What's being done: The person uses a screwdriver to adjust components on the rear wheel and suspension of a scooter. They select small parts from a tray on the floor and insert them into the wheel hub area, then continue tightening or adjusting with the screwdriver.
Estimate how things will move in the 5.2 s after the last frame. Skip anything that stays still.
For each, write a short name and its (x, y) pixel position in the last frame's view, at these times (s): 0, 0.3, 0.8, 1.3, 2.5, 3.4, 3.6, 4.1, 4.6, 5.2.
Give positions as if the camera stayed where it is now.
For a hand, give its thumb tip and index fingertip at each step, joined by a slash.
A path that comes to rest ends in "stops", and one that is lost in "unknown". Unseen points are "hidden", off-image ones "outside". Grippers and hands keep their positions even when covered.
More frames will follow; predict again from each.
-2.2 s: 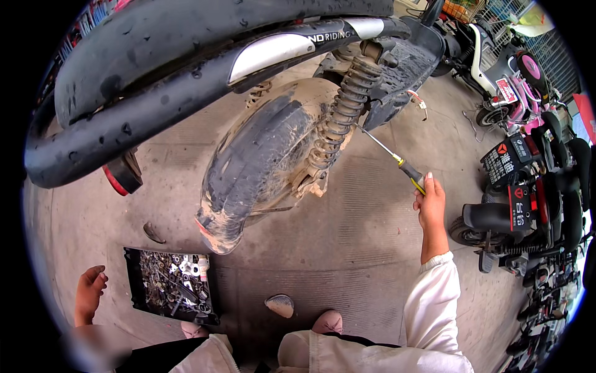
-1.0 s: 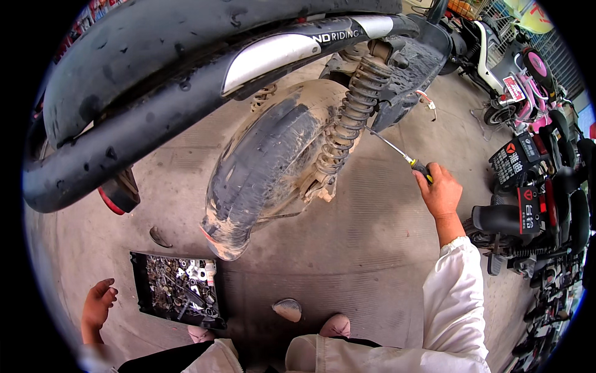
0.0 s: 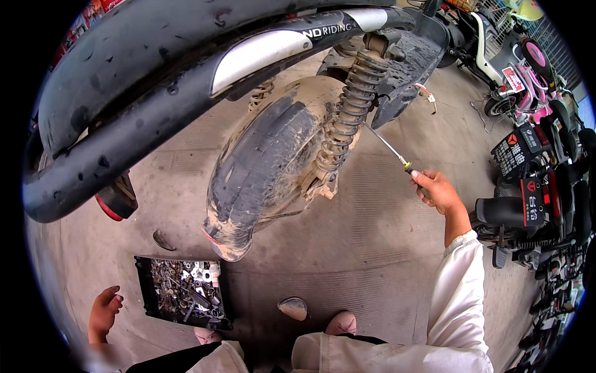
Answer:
right hand: (413, 170)/(415, 186) (416, 167)/(416, 185) (417, 165)/(426, 175) (414, 168)/(423, 178) (418, 183)/(426, 180) (416, 181)/(425, 178) (416, 182)/(425, 178) (415, 183)/(424, 179) (420, 189)/(428, 174) (431, 179)/(438, 166)

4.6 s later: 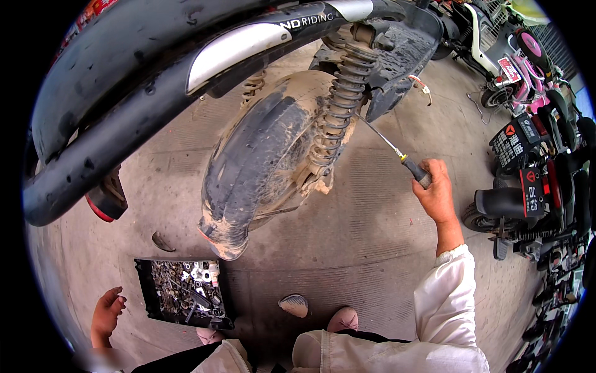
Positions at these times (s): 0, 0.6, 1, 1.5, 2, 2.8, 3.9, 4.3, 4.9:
right hand: (416, 182)/(424, 166) (427, 172)/(434, 158) (435, 161)/(429, 164) (439, 163)/(429, 172) (437, 163)/(430, 170) (435, 164)/(428, 173) (434, 161)/(426, 173) (430, 164)/(423, 175) (430, 164)/(425, 172)

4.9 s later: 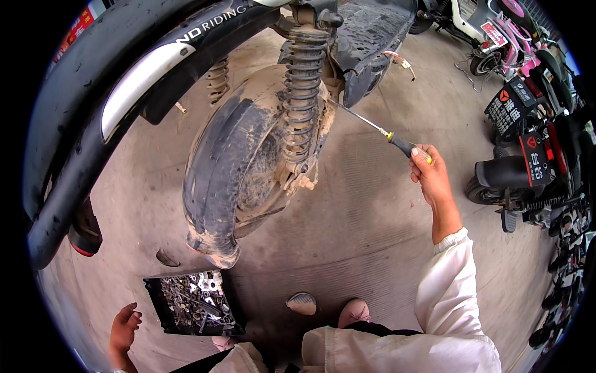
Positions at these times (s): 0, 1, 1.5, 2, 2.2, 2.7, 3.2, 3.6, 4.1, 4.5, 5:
yellow and black screwdriver: (389, 136) (415, 125) (334, 242) (282, 267) (277, 270) (273, 271) stops
bunch of small metal screws: hidden hidden hidden hidden hidden hidden (174, 282) (170, 297) (197, 307) (203, 305) hidden
left hand: (138, 315)/(136, 305) (147, 313)/(145, 305) (181, 314)/(178, 307) (198, 306)/(186, 290) (214, 311)/(202, 294) (192, 296)/(189, 290) (173, 286)/(173, 283) (168, 299)/(167, 294) (202, 306)/(201, 303) (206, 307)/(206, 303) (212, 312)/(211, 305)
right hand: (418, 141)/(415, 149) (444, 133)/(439, 140) (346, 225)/(352, 217) (291, 268)/(292, 255) (284, 269)/(284, 256) (279, 270)/(277, 257) (276, 268)/(274, 256) stops

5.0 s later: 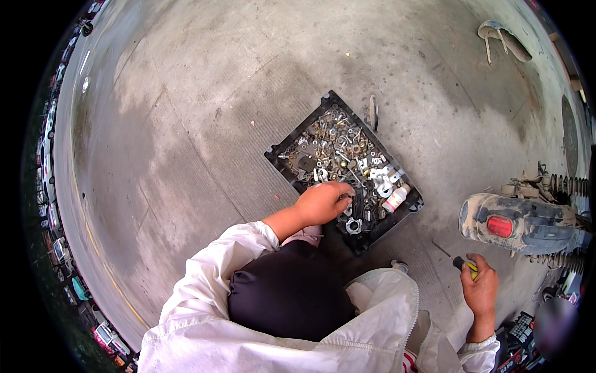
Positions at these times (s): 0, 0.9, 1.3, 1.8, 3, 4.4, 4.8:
left hand: (348, 201)/(350, 194) (325, 177)/(332, 166) (319, 149)/(327, 142) (307, 156)/(321, 143) (336, 165)/(337, 158) (324, 153)/(329, 149) (321, 157)/(325, 148)

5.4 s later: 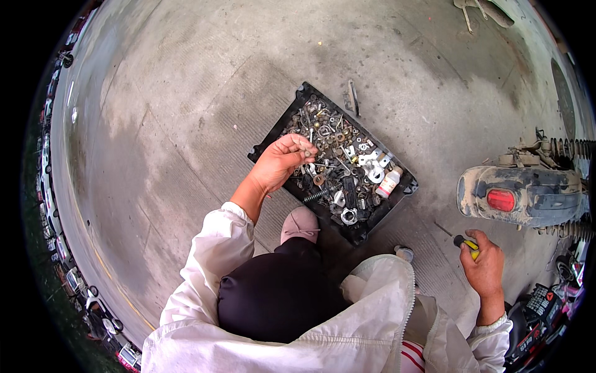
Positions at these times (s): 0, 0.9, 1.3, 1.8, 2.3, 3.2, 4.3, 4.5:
bunch of small metal screws: (306, 151) (290, 139) (294, 140) (300, 141) (305, 142) hidden hidden hidden
left hand: (304, 156)/(307, 144) (296, 140)/(297, 143) (311, 158)/(306, 152) (309, 157)/(304, 154) (306, 144)/(309, 136) (330, 153)/(333, 149) (318, 144)/(316, 140) (310, 141)/(308, 138)

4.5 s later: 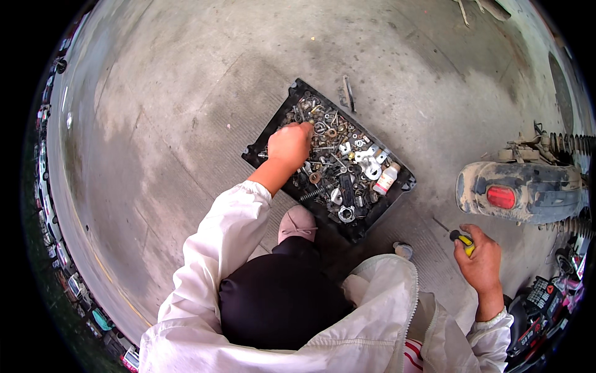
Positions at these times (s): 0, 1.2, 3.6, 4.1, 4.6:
left hand: (306, 138)/(303, 135) (335, 137)/(337, 138) (314, 149)/(312, 144) (300, 177)/(303, 168) (299, 154)/(299, 151)

